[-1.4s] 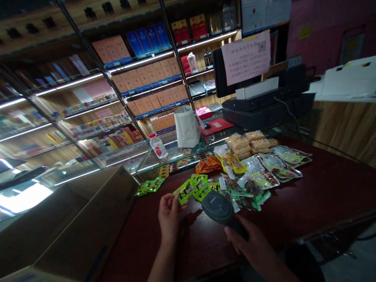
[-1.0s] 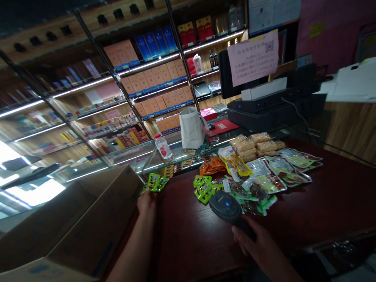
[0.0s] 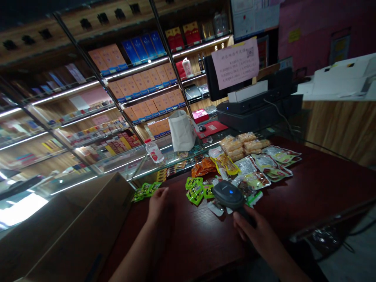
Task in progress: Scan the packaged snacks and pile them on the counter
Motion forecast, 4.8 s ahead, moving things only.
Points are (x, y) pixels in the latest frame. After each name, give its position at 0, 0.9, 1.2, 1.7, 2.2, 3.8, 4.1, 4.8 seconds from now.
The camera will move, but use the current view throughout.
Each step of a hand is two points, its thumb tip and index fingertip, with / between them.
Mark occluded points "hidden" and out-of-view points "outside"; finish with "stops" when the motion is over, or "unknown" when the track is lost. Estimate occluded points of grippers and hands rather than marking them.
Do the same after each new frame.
dark handheld barcode scanner: (232, 199) (228, 204) (223, 205) (211, 212) (213, 211) (232, 189) (224, 188) (200, 190)
small green snack packet: (194, 191) (190, 191) (181, 189) (179, 190) (162, 189) (147, 190) stops
small green snack packet: (194, 183) (194, 183) (194, 183) (194, 183) (194, 183) (194, 181) (189, 180) (175, 180)
left hand: (171, 187)/(168, 190) (188, 198)/(183, 196) (178, 195)/(175, 197) (176, 195)/(175, 196) (161, 193)/(159, 197) (196, 183)/(190, 183) unknown
right hand: (233, 212)/(237, 224) (229, 217)/(232, 225) (224, 217)/(228, 225) (213, 225)/(215, 230) (215, 225)/(216, 225) (234, 200)/(237, 212) (226, 197)/(230, 209) (203, 197)/(206, 209)

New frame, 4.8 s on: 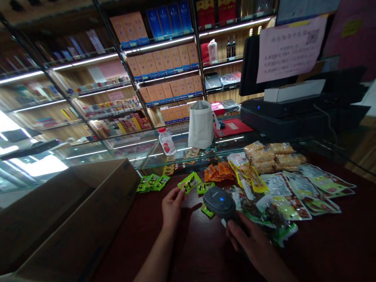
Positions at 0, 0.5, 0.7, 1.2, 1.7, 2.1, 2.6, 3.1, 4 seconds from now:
dark handheld barcode scanner: (223, 207) (218, 207) (218, 206) (223, 208) (231, 210) (248, 200) (249, 205) (229, 205) (219, 213)
small green snack packet: (189, 183) (187, 183) (186, 183) (168, 180) (155, 184) stops
small green snack packet: (206, 188) (206, 188) (206, 188) (206, 188) (206, 188) (206, 188) (198, 186) (187, 185) (185, 187)
left hand: (185, 189)/(185, 189) (182, 190)/(182, 190) (182, 191)/(182, 190) (168, 186)/(167, 189) (156, 185)/(156, 189) (197, 192)/(191, 188) (200, 191)/(195, 189) (183, 190)/(182, 191) (181, 192)/(180, 192)
right hand: (227, 219)/(228, 233) (222, 218)/(225, 231) (222, 219)/(226, 232) (227, 222)/(228, 235) (236, 225)/(235, 238) (254, 211)/(251, 231) (256, 215)/(253, 235) (238, 219)/(235, 232) (226, 225)/(226, 240)

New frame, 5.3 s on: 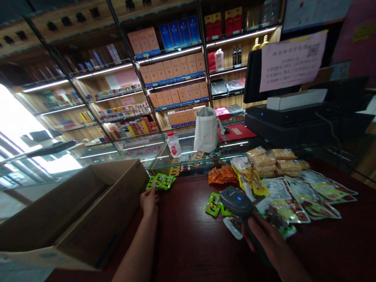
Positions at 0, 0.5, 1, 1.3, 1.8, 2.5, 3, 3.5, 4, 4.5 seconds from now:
dark handheld barcode scanner: (239, 207) (245, 204) (245, 205) (237, 209) (229, 212) (235, 213) (239, 213) (255, 205) (270, 206) (252, 205)
small green snack packet: (213, 204) (215, 201) (199, 191) (194, 188) (194, 188) (170, 182) (153, 181) (156, 180) stops
small green snack packet: (226, 210) (226, 210) (226, 210) (226, 210) (226, 210) (226, 210) (226, 210) (226, 210) (229, 200) (202, 193)
left hand: (159, 181)/(157, 189) (214, 207)/(208, 204) (197, 196)/(193, 194) (191, 194)/(188, 196) (192, 195)/(190, 195) (169, 187)/(166, 191) (147, 180)/(148, 182) (180, 185)/(176, 189) (222, 201)/(217, 202) (198, 197)/(193, 197)
right hand: (246, 216)/(243, 232) (253, 213)/(249, 230) (252, 212)/(248, 229) (245, 217)/(242, 233) (236, 223)/(235, 236) (241, 223)/(241, 239) (248, 226)/(243, 233) (264, 215)/(260, 231) (279, 216)/(273, 233) (259, 215)/(255, 230)

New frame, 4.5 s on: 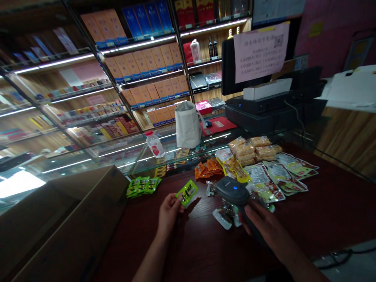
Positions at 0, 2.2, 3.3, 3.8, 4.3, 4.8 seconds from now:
dark handheld barcode scanner: (236, 197) (234, 205) (273, 191) (266, 194) (236, 204) (216, 221)
small green snack packet: (187, 193) hidden (130, 208) stops
clear packet of dark snack: (214, 189) (214, 189) (218, 189) (203, 194) (189, 197) (183, 200)
right hand: (243, 205)/(240, 220) (241, 214)/(239, 226) (281, 201)/(275, 212) (274, 205)/(269, 217) (241, 215)/(241, 228) (221, 233)/(220, 244)

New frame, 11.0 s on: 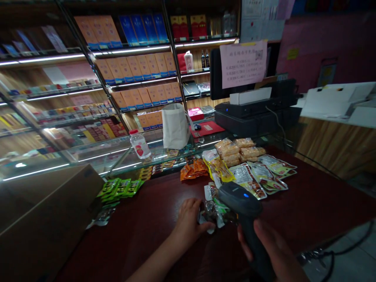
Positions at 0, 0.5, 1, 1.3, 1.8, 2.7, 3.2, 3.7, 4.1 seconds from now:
dark handheld barcode scanner: (243, 208) (250, 206) (233, 214) (210, 223) (206, 232) (222, 235) (229, 232) (265, 207) (276, 213)
clear packet of dark snack: (213, 193) (211, 193) (180, 202) (170, 197) (170, 199) (95, 225) (95, 222) stops
left hand: (212, 227)/(206, 203) (209, 188)/(203, 194) (175, 206)/(169, 207) (167, 204)/(162, 205) (169, 205)/(165, 207) (102, 231)/(101, 220) (104, 220)/(102, 216) (189, 203)/(189, 205) (221, 175)/(213, 175)
right hand: (254, 219)/(240, 238) (262, 218)/(245, 236) (241, 223)/(231, 245) (216, 234)/(210, 258) (210, 245)/(207, 267) (236, 249)/(224, 277) (240, 248)/(226, 263) (276, 218)/(256, 221) (291, 226)/(266, 231)

